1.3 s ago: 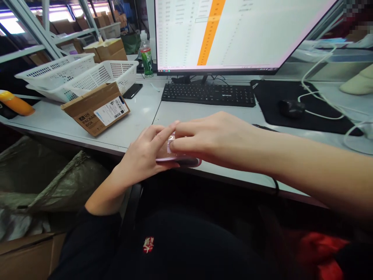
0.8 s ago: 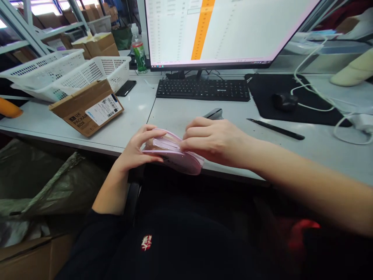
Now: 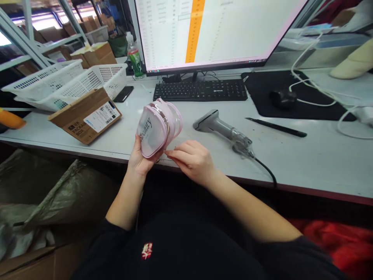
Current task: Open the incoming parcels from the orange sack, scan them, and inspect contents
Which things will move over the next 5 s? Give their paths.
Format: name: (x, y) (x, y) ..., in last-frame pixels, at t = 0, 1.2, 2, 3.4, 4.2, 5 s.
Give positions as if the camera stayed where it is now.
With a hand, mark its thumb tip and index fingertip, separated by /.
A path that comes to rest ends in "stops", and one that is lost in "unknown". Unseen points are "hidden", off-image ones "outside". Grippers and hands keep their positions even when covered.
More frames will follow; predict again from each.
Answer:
clear pink-trimmed zip pouch: (160, 128) (164, 127) (163, 137) (168, 160) (159, 129) (146, 125)
pair of beige bra pads: hidden hidden hidden (173, 158) (213, 125) (201, 153)
left hand: (139, 132)/(153, 127) (141, 133)/(148, 129) (139, 144)/(134, 129) (178, 187)/(165, 176) (159, 126)/(161, 113) (173, 140)/(187, 139)
right hand: (170, 154)/(163, 153) (171, 152)/(167, 152) (196, 151)/(190, 152) (175, 162)/(183, 162) (226, 128)/(219, 126) (219, 144)/(213, 131)

